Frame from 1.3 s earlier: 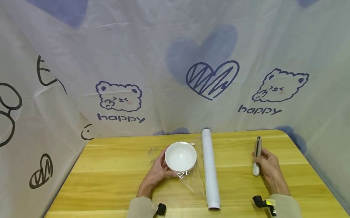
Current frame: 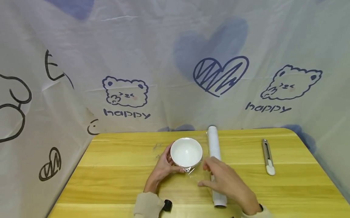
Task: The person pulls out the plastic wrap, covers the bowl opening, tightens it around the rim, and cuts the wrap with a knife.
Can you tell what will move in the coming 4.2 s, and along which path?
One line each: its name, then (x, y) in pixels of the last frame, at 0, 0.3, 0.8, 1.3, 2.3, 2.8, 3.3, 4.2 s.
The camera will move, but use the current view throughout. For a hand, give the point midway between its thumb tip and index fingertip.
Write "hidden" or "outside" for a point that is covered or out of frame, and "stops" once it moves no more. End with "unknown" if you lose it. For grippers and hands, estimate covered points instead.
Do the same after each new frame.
plastic wrap roll: (216, 163) (216, 164) (221, 165) (223, 164) (223, 166) (226, 166) (232, 165) (237, 167)
right hand: (200, 172) (198, 176) (199, 177) (193, 175) (192, 176) (205, 167) (200, 161) (194, 165)

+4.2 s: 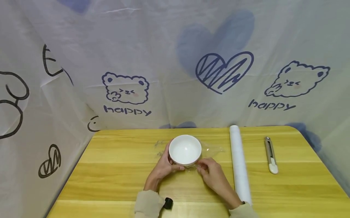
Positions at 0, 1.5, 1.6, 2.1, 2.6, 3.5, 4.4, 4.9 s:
plastic wrap roll: (239, 166) (247, 165) stops
right hand: (195, 163) (202, 156) (203, 156) (203, 164) (196, 162) (199, 155) (196, 159) (200, 153)

